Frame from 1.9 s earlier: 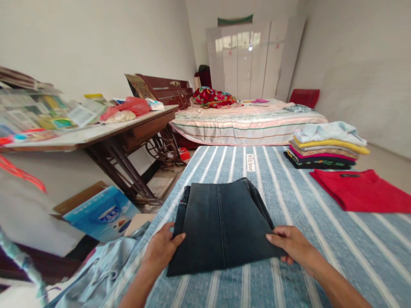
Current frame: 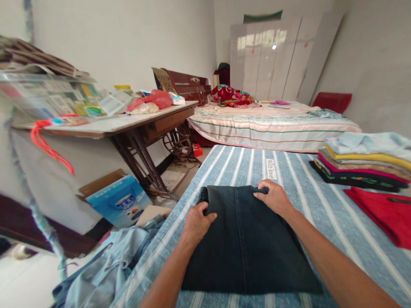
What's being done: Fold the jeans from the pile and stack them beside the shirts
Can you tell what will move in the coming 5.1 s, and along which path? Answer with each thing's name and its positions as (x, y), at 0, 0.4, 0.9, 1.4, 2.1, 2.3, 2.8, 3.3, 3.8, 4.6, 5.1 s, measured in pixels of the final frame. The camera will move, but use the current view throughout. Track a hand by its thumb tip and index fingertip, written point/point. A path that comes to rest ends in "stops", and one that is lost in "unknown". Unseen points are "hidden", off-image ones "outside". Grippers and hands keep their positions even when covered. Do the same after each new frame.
left hand: (215, 214)/(211, 217) (219, 209)/(217, 196) (221, 206)/(221, 207) (219, 212)/(219, 208) (221, 210)/(221, 209) (222, 213)/(220, 212) (220, 225)/(219, 226) (218, 245)/(219, 236) (216, 262)/(219, 252) (217, 266)/(219, 256) (212, 255)/(214, 256)
right hand: (257, 194)/(260, 193) (267, 222)/(278, 220) (258, 186)/(262, 189) (259, 194)/(257, 197) (267, 214)/(261, 212) (269, 224)/(264, 216) (270, 222)/(266, 220) (277, 235)/(270, 227) (287, 254)/(271, 225) (283, 249)/(276, 243) (283, 251)/(276, 242)

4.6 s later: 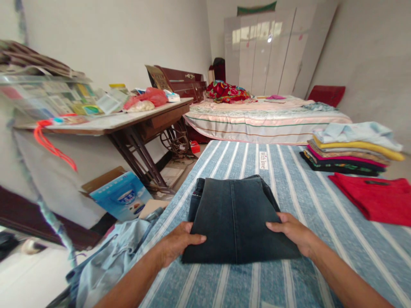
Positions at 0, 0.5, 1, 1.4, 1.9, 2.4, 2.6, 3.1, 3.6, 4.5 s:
left hand: (208, 240)/(211, 234) (204, 232)/(207, 234) (198, 233)/(191, 244) (201, 231)/(195, 243) (221, 206)/(221, 199) (228, 196)/(219, 185) unknown
right hand: (265, 225)/(262, 222) (265, 226)/(261, 221) (264, 226)/(262, 223) (264, 226)/(263, 222) (267, 212)/(266, 224) (270, 216)/(275, 220) (234, 210)/(238, 193) (228, 209)/(235, 194) (244, 229)/(250, 209) (215, 250)/(221, 222)

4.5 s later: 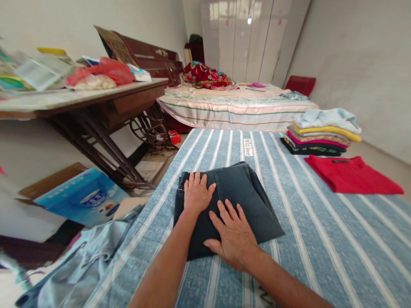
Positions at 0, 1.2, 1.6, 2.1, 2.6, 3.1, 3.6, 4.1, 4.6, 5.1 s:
dark blue folded jeans: (223, 207) (221, 211) (222, 206) (225, 200) (225, 201) (224, 198) (225, 197) (227, 197) stops
left hand: (213, 184)/(205, 175) (197, 183)/(194, 179) (246, 171)/(250, 170) (246, 177)/(255, 177) (249, 173)/(253, 170) (246, 158)/(239, 162) (242, 157)/(242, 155) (242, 156)/(244, 156) (242, 156)/(244, 157) (258, 161)/(260, 161)
right hand: (204, 243)/(209, 214) (265, 194)/(262, 192) (260, 196)/(259, 191) (263, 193)/(258, 198) (263, 193)/(258, 197) (258, 188)/(255, 184) (256, 182)/(250, 183) (252, 181)/(249, 179) (252, 181)/(249, 184) (252, 181)/(249, 183)

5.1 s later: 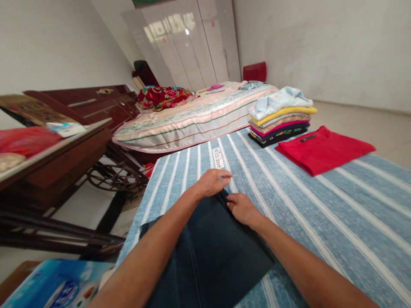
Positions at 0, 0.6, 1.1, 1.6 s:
left hand: (226, 181)/(231, 178) (237, 188)/(234, 188) stops
right hand: (229, 206)/(226, 210) (236, 217)/(232, 213) (256, 246)/(256, 249) (258, 238)/(258, 244)

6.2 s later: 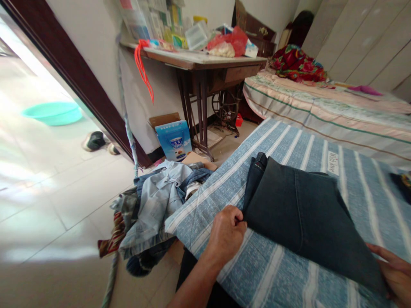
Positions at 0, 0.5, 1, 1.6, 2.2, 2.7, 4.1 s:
dark blue folded jeans: (299, 212) (300, 211) (300, 210) (297, 203) (294, 202) (293, 200) (289, 195)
left hand: (241, 224)/(242, 226) (242, 223)/(241, 225) (243, 221)/(243, 222) (244, 215)/(241, 218) (249, 204)/(240, 206) (278, 193)/(272, 177) (255, 165)/(248, 164)
right hand: (367, 257)/(361, 248) (366, 256)/(362, 250) (365, 265)/(360, 252) (366, 263)/(358, 246) (368, 247)/(360, 242) (306, 213)/(312, 195) (343, 211)/(351, 202)

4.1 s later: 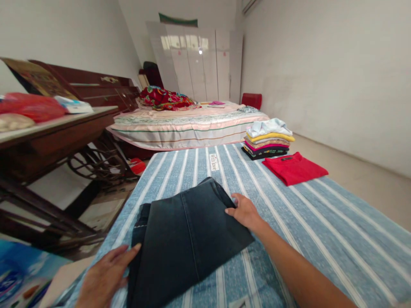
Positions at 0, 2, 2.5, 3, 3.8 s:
dark blue folded jeans: (189, 238) (212, 209) (291, 169) (294, 171) (297, 170)
right hand: (228, 211)/(231, 196) (247, 196)/(242, 187) (317, 157)/(310, 150) (317, 160)/(319, 159) (281, 158)/(282, 152)

